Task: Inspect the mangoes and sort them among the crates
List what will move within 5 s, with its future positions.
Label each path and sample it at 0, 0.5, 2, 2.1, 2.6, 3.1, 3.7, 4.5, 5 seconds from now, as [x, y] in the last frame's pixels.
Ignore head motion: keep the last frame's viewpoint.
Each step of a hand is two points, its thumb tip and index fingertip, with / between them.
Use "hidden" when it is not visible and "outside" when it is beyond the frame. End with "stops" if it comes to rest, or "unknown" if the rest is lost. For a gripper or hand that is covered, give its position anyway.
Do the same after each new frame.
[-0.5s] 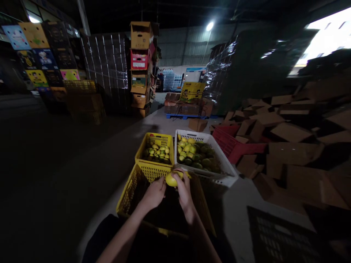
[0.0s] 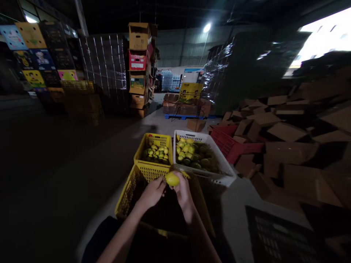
yellow mango: [171, 179] [171, 178] [171, 176] [172, 176] [168, 174] [171, 176] [167, 176] [169, 176] [183, 183]
left hand: [166, 180]/[168, 187] [165, 177]/[165, 185] [163, 176]/[161, 181] [163, 175]/[161, 180] [154, 171]/[154, 174] [155, 173]/[155, 175] [154, 173]/[153, 174] [155, 176]/[155, 177] [169, 177]/[171, 183]

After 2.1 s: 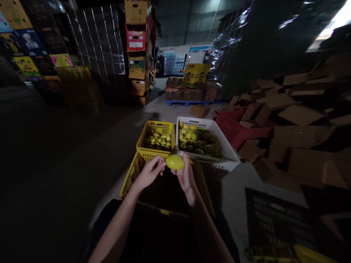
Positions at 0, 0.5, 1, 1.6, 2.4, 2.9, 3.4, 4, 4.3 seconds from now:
yellow mango: [175, 162] [171, 160] [174, 163] [171, 162] [172, 162] [187, 169] [190, 169] [183, 167] [179, 166]
left hand: [166, 162]/[164, 167] [157, 158]/[157, 161] [158, 160]/[158, 162] [157, 160]/[156, 161] [158, 163]/[158, 164] [172, 164]/[175, 169] [178, 167]/[178, 169] [168, 161]/[172, 166] [165, 164]/[166, 166]
right hand: [183, 151]/[176, 160] [175, 153]/[168, 162] [177, 154]/[171, 158] [173, 154]/[169, 158] [175, 155]/[169, 160] [191, 159]/[181, 164] [194, 160]/[185, 165] [186, 158]/[179, 161] [184, 156]/[176, 162]

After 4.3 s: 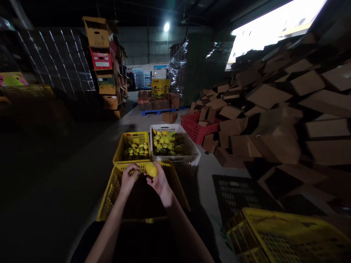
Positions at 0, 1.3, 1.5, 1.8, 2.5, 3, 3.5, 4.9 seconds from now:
yellow mango: [151, 169] [147, 169] [144, 167] [143, 165] [142, 163] [139, 164] [138, 166] [135, 165]
left hand: [138, 170]/[139, 172] [146, 175]/[145, 163] [145, 172]/[142, 163] [136, 165]/[135, 163] [133, 164]/[132, 161] [140, 168]/[138, 161] [141, 172]/[139, 158] [139, 171]/[135, 158]
right hand: [154, 159]/[148, 166] [146, 165]/[151, 164] [145, 163]/[147, 164] [149, 162]/[146, 163] [146, 166]/[152, 160] [140, 170]/[146, 163] [143, 169]/[147, 167] [143, 167]/[143, 165]

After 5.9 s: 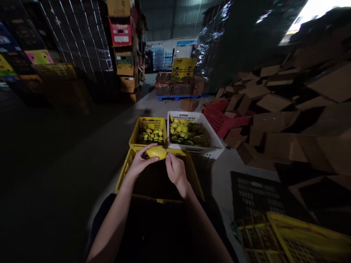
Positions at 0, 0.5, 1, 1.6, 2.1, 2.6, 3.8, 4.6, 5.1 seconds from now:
yellow mango: [156, 153] [156, 153] [157, 155] [156, 159] [156, 163] [159, 156] [159, 158] [159, 158] [168, 157]
left hand: [160, 158]/[157, 145] [159, 159]/[157, 145] [158, 153]/[160, 149] [154, 147]/[158, 159] [156, 153]/[159, 163] [162, 158]/[161, 151] [155, 153]/[159, 151] [154, 150]/[160, 156] [170, 171]/[165, 148]
right hand: [167, 156]/[164, 161] [166, 156]/[167, 164] [166, 156]/[168, 165] [165, 152]/[164, 160] [163, 153]/[165, 163] [167, 149]/[164, 154] [155, 161]/[156, 148] [155, 161]/[158, 152] [172, 145]/[166, 155]

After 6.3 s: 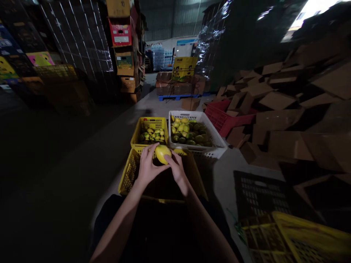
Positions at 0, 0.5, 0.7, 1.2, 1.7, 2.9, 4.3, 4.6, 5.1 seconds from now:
yellow mango: [163, 154] [164, 155] [165, 155] [163, 152] [163, 152] [161, 153] [160, 154] [157, 155] [154, 156]
left hand: [169, 162]/[159, 144] [168, 162]/[159, 143] [169, 163]/[161, 145] [167, 161]/[159, 142] [167, 160]/[159, 142] [170, 163]/[159, 142] [154, 146]/[153, 161] [151, 144]/[150, 163] [148, 142]/[146, 161]
right hand: [163, 154]/[161, 153] [163, 154]/[162, 153] [164, 154]/[163, 153] [163, 153]/[161, 149] [162, 154]/[162, 148] [166, 153]/[165, 153] [167, 148]/[162, 160] [164, 147]/[161, 165] [163, 150]/[160, 172]

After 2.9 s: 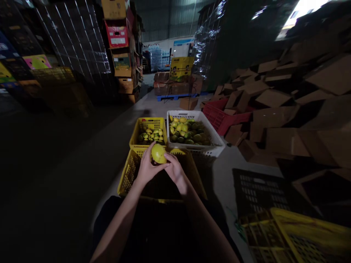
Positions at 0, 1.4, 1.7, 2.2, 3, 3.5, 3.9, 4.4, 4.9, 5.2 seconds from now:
yellow mango: [159, 153] [157, 154] [155, 155] [152, 156] [156, 152] [157, 149] [157, 153] [155, 154] [156, 156] [158, 158]
left hand: [168, 163]/[156, 142] [151, 147]/[151, 161] [148, 144]/[148, 163] [145, 143]/[144, 162] [149, 146]/[151, 152] [149, 150]/[147, 145] [151, 151]/[150, 145] [156, 153]/[155, 147] stops
right hand: [163, 153]/[162, 153] [165, 147]/[160, 160] [161, 147]/[159, 165] [161, 150]/[158, 173] [163, 150]/[158, 153] [165, 153]/[166, 147] [159, 156]/[159, 146] [156, 157]/[157, 148] [159, 153]/[157, 152] [161, 148]/[154, 155]

